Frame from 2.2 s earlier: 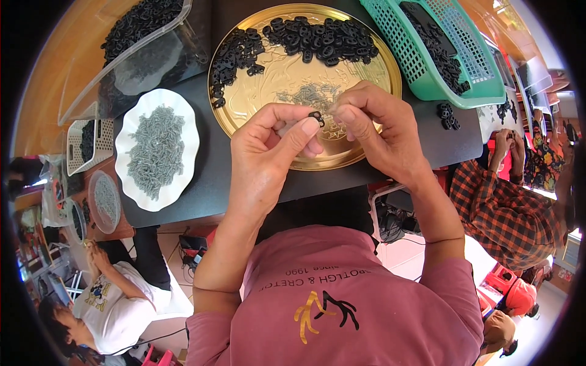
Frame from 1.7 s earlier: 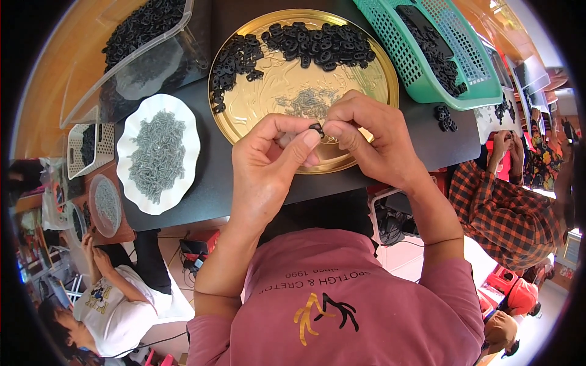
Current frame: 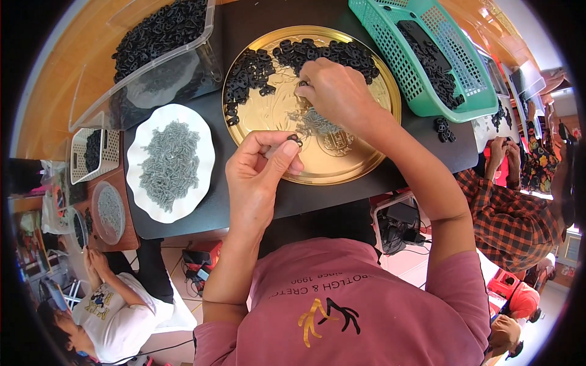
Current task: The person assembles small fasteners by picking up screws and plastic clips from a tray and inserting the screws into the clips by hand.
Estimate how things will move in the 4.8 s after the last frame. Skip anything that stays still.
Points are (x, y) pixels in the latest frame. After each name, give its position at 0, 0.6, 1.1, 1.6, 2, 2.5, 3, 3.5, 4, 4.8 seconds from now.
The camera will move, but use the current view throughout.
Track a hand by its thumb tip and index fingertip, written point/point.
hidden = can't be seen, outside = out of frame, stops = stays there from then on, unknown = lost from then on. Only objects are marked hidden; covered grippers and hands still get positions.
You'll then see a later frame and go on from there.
small black plastic clip: (294, 140) (296, 140) (297, 138) (299, 136) (312, 133) (315, 130) (314, 128) (315, 128) (327, 143) (324, 155)
black oval plastic cover: (303, 84) (308, 109) (317, 116) (323, 117) (330, 119) (328, 117) (322, 119) (318, 121) (327, 138) (325, 153)
left hand: (291, 145)/(291, 138) (292, 145)/(293, 133) (292, 143)/(293, 131) (292, 140)/(296, 129) (304, 139)/(305, 128) (311, 135)/(310, 126) (310, 134)/(308, 126) (312, 133)/(310, 129) (327, 151)/(319, 126) (339, 164)/(331, 145)
right hand: (301, 90)/(313, 83) (319, 109)/(310, 99) (329, 125)/(324, 108) (331, 127)/(324, 109) (339, 124)/(327, 112) (340, 124)/(333, 110) (334, 127)/(330, 113) (331, 129)/(326, 119) (341, 135)/(334, 123) (339, 148)/(320, 115)

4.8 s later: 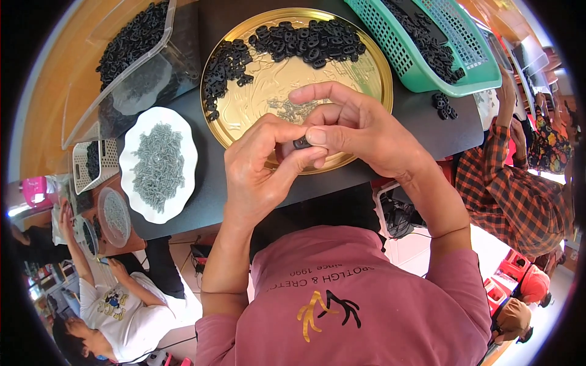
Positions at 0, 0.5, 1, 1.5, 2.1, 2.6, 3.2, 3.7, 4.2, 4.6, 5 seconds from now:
small black plastic clip: hidden hidden hidden (247, 80) (260, 78) (302, 159) (282, 161) (278, 151) (280, 142) (282, 134) (279, 131)
left hand: (320, 152)/(308, 132) (301, 149)/(299, 136) (302, 150)/(299, 140) (304, 150)/(301, 140) (276, 132)/(274, 123) (299, 169)/(301, 157) (278, 167)/(278, 155) (273, 155)/(273, 146) unknown
right hand: (313, 136)/(296, 101) (451, 19)/(449, 5) (319, 72)/(316, 65) (257, 78)/(263, 74) (272, 79)/(273, 73) (317, 164)/(321, 159) (349, 89)/(351, 85) (342, 89)/(343, 91) (328, 80)/(326, 76) (324, 78)/(331, 73) (327, 74)/(332, 70)

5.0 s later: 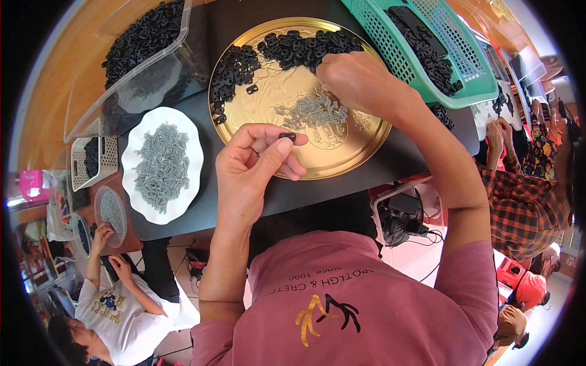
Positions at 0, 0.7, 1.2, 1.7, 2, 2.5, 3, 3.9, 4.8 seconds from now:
small black plastic clip: (287, 136) (292, 127) (306, 129) (307, 129) (308, 129) (302, 120) (301, 130) (297, 129) (277, 136)
small metal pin: hidden (304, 117) (308, 124) (310, 125) (310, 125) (304, 118) (306, 128) (300, 129) hidden
left hand: (285, 140)/(286, 134) (289, 134)/(293, 125) (302, 139)/(301, 133) (305, 138)/(303, 135) (305, 137)/(305, 133) (299, 125)/(299, 122) (296, 132)/(298, 130) (296, 133)/(297, 134) (272, 140)/(275, 138)
right hand: (332, 83)/(337, 80) (314, 115)/(308, 112) (314, 114)/(309, 118) (316, 116)/(313, 119) (312, 119)/(314, 120) (313, 113)/(314, 113) (321, 128)/(320, 121) (310, 133)/(312, 129) (295, 65)/(290, 59)

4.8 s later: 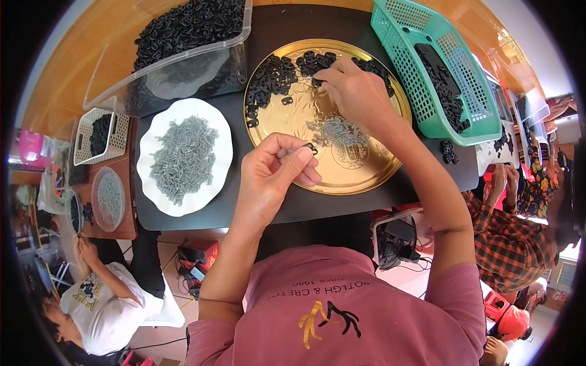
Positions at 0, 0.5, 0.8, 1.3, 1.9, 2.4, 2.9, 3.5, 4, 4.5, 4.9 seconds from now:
small black plastic clip: (310, 148) (310, 149) (306, 151) (303, 148) (316, 140) (327, 141) (328, 139) (340, 154) (336, 147) stops
black oval plastic cover: (317, 82) (313, 87) (310, 89) (310, 89) (328, 119) (345, 130) (347, 133) (355, 130) (358, 132) (347, 135) (347, 133)
small metal pin: hidden hidden hidden hidden (322, 138) (332, 138) (332, 136) (345, 151) (342, 143) hidden hidden
left hand: (307, 152)/(308, 150) (305, 153)/(307, 151) (303, 153)/(304, 154) (298, 151)/(301, 150) (310, 144)/(315, 137) (322, 144)/(328, 138) (321, 141)/(325, 135) (333, 156)/(337, 150) (331, 150)/(334, 144) stops
right hand: (329, 86)/(325, 79) (315, 91)/(313, 87) (324, 80)/(324, 76) (315, 94)/(322, 88) (332, 125)/(329, 124) (354, 129)/(346, 123) (356, 141)/(352, 131) (361, 137)/(351, 122) (367, 137)/(360, 132) (357, 141)/(355, 134) (355, 140)/(355, 132)

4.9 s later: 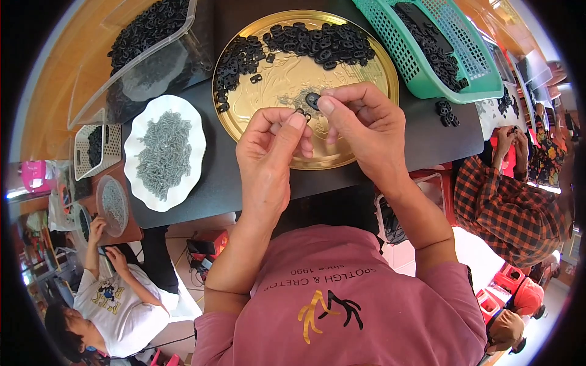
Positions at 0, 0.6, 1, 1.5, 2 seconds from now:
black oval plastic cover: (313, 101) (305, 100) (300, 107) stops
left hand: (296, 118)/(299, 115) (293, 119)/(296, 117) (292, 120)/(297, 120) (290, 121)/(295, 122) (285, 123)/(289, 123)
right hand: (325, 107)/(325, 98) (320, 106)/(319, 101) (313, 115)/(315, 106) (312, 116)/(314, 109) (316, 111)/(313, 104)

